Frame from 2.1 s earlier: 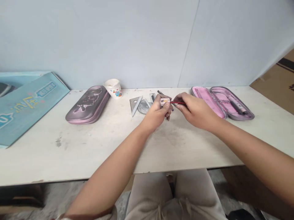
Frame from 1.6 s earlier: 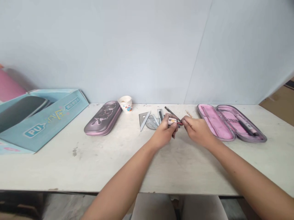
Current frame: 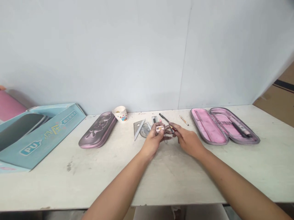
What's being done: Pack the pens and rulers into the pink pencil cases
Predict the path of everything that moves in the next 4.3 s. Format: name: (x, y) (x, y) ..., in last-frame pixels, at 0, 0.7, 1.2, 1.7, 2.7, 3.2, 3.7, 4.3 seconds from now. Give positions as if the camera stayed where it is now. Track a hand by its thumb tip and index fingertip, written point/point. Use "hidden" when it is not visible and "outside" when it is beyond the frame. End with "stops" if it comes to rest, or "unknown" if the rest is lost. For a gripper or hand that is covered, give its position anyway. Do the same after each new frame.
small white pencil sharpener: (160, 128) (222, 122) (228, 111) (226, 120) (97, 134) (95, 118) (103, 119) (111, 120)
red and black pencil: (173, 130) (234, 122) (241, 118) (237, 122) hidden hidden hidden hidden
patterned paper cup: (120, 114) (120, 114) (120, 114) (120, 114) (120, 117) (121, 128) (123, 131) (122, 131)
left hand: (166, 128)/(164, 126) (234, 123)/(225, 122) (241, 111)/(233, 110) (238, 121)/(230, 120) (101, 133)/(104, 134) (95, 119)/(99, 117) (108, 130)/(115, 124) (109, 125)/(111, 120)
right hand: (178, 134)/(170, 123) (235, 120)/(232, 121) (244, 119)/(237, 118) (237, 124)/(238, 125) (123, 120)/(124, 116) (123, 130)/(125, 131) (125, 133)/(127, 134) (121, 131)/(126, 130)

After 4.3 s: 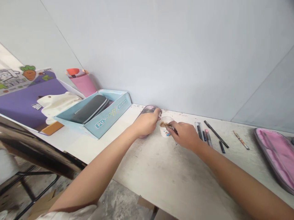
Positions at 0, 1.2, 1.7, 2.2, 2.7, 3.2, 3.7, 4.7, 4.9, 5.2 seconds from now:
small white pencil sharpener: (160, 114) (175, 113) outside outside outside stops
patterned paper cup: (166, 126) (175, 106) stops
short yellow patterned pencil: (241, 140) (241, 140) (241, 140) (241, 140) (257, 143) (280, 148) outside outside stops
pink fountain pen: (208, 137) (208, 137) (208, 137) (208, 137) (208, 137) (208, 137) (208, 137) (208, 137) (208, 137) (214, 136)
left hand: (158, 119)/(160, 114) (178, 116)/(180, 111) outside outside (235, 128)/(235, 127) (283, 143)/(277, 147) outside (221, 144)/(221, 140) (213, 139)/(211, 137) (214, 137)/(210, 138)
right hand: (169, 129)/(171, 127) (187, 113)/(185, 108) outside outside (247, 135)/(247, 132) (289, 156)/(283, 150) outside (232, 147)/(232, 145) (219, 142)/(222, 140) (215, 144)/(218, 143)

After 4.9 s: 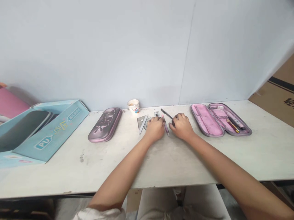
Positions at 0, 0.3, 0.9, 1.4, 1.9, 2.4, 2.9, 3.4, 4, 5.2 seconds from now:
pink fountain pen: (166, 127) (166, 121) (190, 115) (171, 121) (172, 122) (172, 123) (170, 133) stops
left hand: (164, 123)/(165, 122) (165, 121)/(164, 124) (185, 121)/(187, 127) (165, 118)/(163, 118) (167, 123)/(164, 123) (167, 123)/(164, 124) (166, 122)/(161, 125) (164, 124)/(164, 122) (168, 128)/(168, 126) (171, 131)/(172, 127)
right hand: (169, 124)/(173, 123) (167, 127)/(170, 125) (195, 109)/(193, 107) (179, 122)/(177, 125) (179, 122)/(178, 122) (178, 123)/(177, 122) (173, 131)/(175, 130) (174, 124)/(174, 123) (178, 125)/(174, 125) (170, 130)/(170, 119)

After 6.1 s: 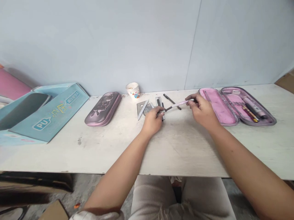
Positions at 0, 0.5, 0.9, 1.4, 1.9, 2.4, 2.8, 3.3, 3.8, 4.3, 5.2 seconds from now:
pink fountain pen: (180, 104) (175, 108) (175, 110) (175, 110) (176, 110) (181, 92) (188, 109) (202, 106) (214, 103) (192, 114) (264, 77)
left hand: (163, 114)/(166, 111) (164, 115)/(167, 109) (164, 115)/(167, 108) (165, 115)/(167, 109) (166, 115)/(168, 109) (161, 105)/(160, 95) (177, 102)/(179, 105) (182, 103)/(187, 114) (184, 107)/(186, 116) (187, 108)/(190, 115) (238, 92)/(238, 89)
right hand: (189, 103)/(184, 101) (182, 106)/(181, 106) (183, 106)/(183, 111) (181, 109)/(180, 109) (180, 109)/(180, 111) (191, 98)/(187, 106) (194, 98)/(185, 111) unknown

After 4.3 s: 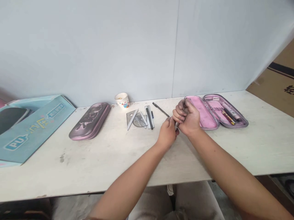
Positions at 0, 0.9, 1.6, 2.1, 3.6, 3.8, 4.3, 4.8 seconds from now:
pink fountain pen: (178, 122) (242, 86) (228, 104) (221, 114) stops
slim black capped pen: (161, 109) (161, 109) (161, 109) (161, 109) (161, 109) (157, 106) (152, 110) (173, 111)
left hand: (173, 117)/(177, 123) (216, 100)/(216, 97) (194, 112)/(193, 109) (146, 119)/(149, 115) (191, 108)/(192, 106) (169, 111)/(171, 110) (151, 107)/(155, 109) (174, 113)/(177, 120)
right hand: (186, 98)/(181, 109) (231, 93)/(226, 96) (210, 108)/(210, 107) (151, 116)/(155, 114) (200, 108)/(200, 109) (174, 113)/(176, 112) (162, 117)/(164, 119) (178, 103)/(176, 100)

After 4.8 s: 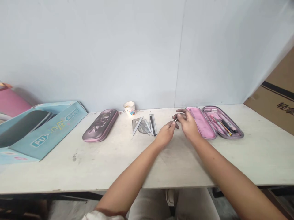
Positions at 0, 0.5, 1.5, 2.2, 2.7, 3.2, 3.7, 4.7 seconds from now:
slim black capped pen: (175, 120) (165, 133) (165, 120) (167, 123) (176, 124) (170, 126) (217, 108) (225, 127)
left hand: (176, 122)/(178, 128) (165, 120)/(168, 124) (156, 119)/(156, 117) (168, 122)/(172, 125) (174, 129)/(178, 130) (172, 121)/(169, 118) (214, 117)/(215, 111) (151, 128)/(153, 124)
right hand: (180, 113)/(179, 111) (188, 112)/(187, 111) (176, 125)/(176, 125) (180, 122)/(186, 118) (181, 118)/(183, 116) (173, 120)/(172, 121) (219, 116)/(217, 116) (165, 130)/(166, 129)

